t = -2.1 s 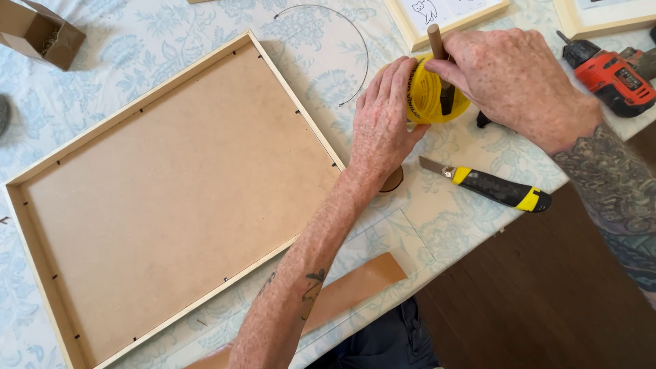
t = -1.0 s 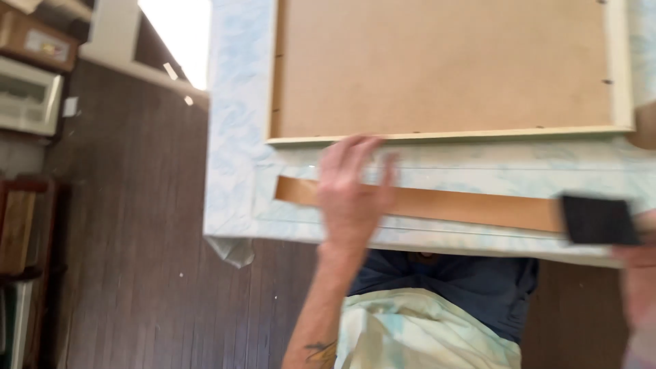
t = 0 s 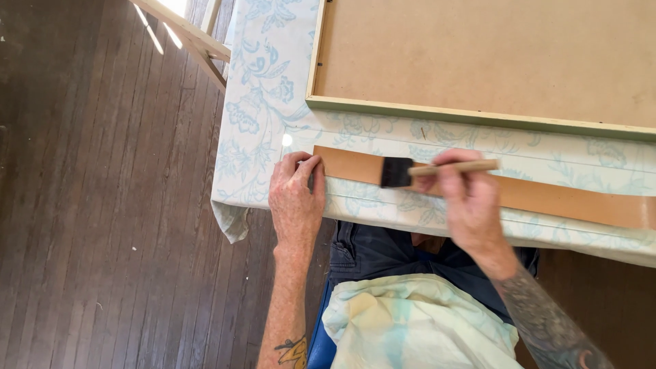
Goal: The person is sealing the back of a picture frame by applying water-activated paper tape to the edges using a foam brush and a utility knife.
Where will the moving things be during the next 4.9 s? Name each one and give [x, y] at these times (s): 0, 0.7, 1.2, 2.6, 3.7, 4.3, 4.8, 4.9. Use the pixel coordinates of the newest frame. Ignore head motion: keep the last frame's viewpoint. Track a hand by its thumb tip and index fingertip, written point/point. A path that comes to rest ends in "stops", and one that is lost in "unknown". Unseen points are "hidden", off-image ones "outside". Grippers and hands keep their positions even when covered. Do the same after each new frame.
black foam brush with wooden handle: [433, 170] [394, 168] [483, 181] [409, 171] outside outside outside outside
strip of brown paper tape: [507, 194] [487, 188] [515, 191] [497, 191] [465, 194] stops
left hand: [318, 168]/[319, 161] [320, 168]/[320, 162] [333, 175]/[325, 164] [333, 176]/[321, 165] stops
right hand: [438, 169]/[428, 165] [395, 167]/[393, 166] [484, 179]/[481, 177] [410, 176]/[407, 174] outside outside outside outside

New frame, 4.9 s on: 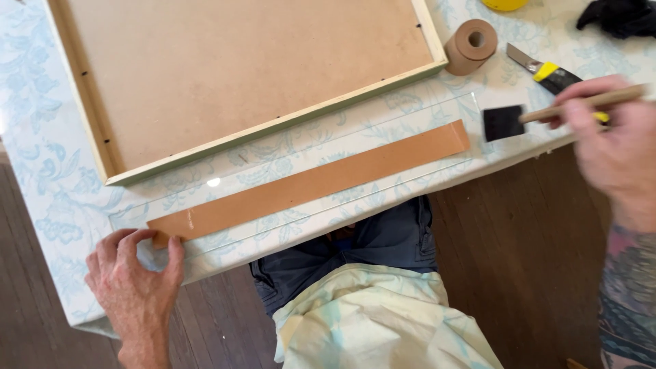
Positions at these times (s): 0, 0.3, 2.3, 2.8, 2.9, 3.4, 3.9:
black foam brush with wooden handle: [554, 112] hidden [314, 100] hidden hidden hidden hidden
strip of brown paper tape: [314, 182] [305, 190] [280, 196] [298, 185] [301, 184] [308, 187] [309, 184]
left hand: [173, 241]/[154, 236] [303, 244]/[279, 224] [322, 229]/[278, 198] [318, 216]/[289, 185] [317, 214]/[288, 184] [298, 197]/[283, 181] [305, 196]/[285, 172]

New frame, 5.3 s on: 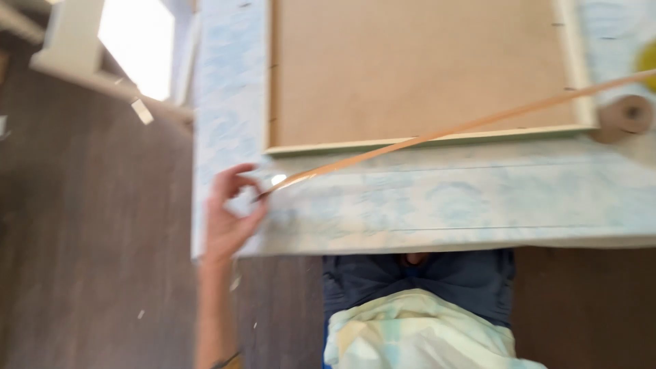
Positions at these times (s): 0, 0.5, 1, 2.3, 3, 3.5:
strip of brown paper tape: [451, 131] [423, 171] [426, 136] [417, 134] stops
left hand: [268, 202]/[251, 163] [266, 189]/[260, 154] [266, 157]/[263, 118] [261, 143]/[261, 119] stops
right hand: [617, 81]/[623, 65] [608, 161]/[603, 151] [609, 118]/[609, 107] [566, 127]/[569, 122] stops

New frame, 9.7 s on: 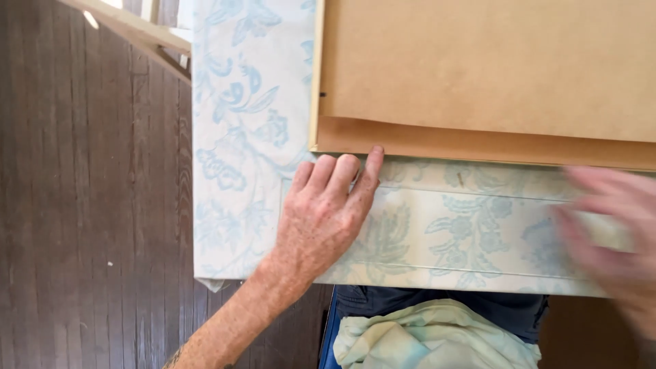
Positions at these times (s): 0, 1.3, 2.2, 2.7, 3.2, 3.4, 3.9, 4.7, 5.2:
strip of brown paper tape: [543, 151] [526, 146] [570, 150] [571, 144] [557, 142] [561, 142] [579, 147] [585, 152] [587, 156]
left hand: [361, 170]/[375, 148] [405, 191]/[396, 149] [414, 169]/[426, 157] [464, 160]/[469, 153] [462, 160]/[463, 158] [464, 159]/[464, 160] [490, 157]/[492, 156] [496, 175]/[511, 156] [530, 193]/[544, 162]
right hand: [524, 212]/[546, 199] [434, 195]/[437, 182] [512, 182]/[526, 175] [509, 165]/[507, 170] [500, 163]/[506, 174] [498, 163]/[505, 173] [549, 166]/[550, 174] [513, 192]/[519, 177] [581, 202]/[596, 189]

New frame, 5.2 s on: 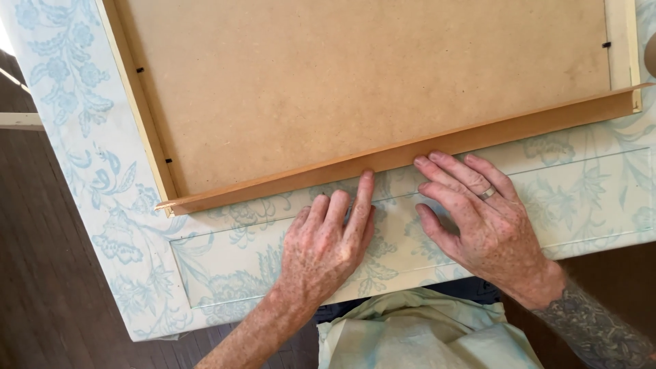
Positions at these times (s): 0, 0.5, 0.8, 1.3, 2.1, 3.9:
strip of brown paper tape: [410, 154] [414, 153] [414, 155] [441, 147] [455, 148] [422, 148]
left hand: [371, 204]/[369, 173] [394, 204]/[389, 171] [416, 199]/[411, 162] [484, 190]/[484, 144] [517, 180]/[528, 135] [400, 199]/[408, 160]
right hand: [421, 200]/[423, 187] [418, 211]/[425, 184] [485, 197]/[509, 167] [502, 192]/[525, 154] [591, 175]/[637, 139] [597, 171]/[608, 131]

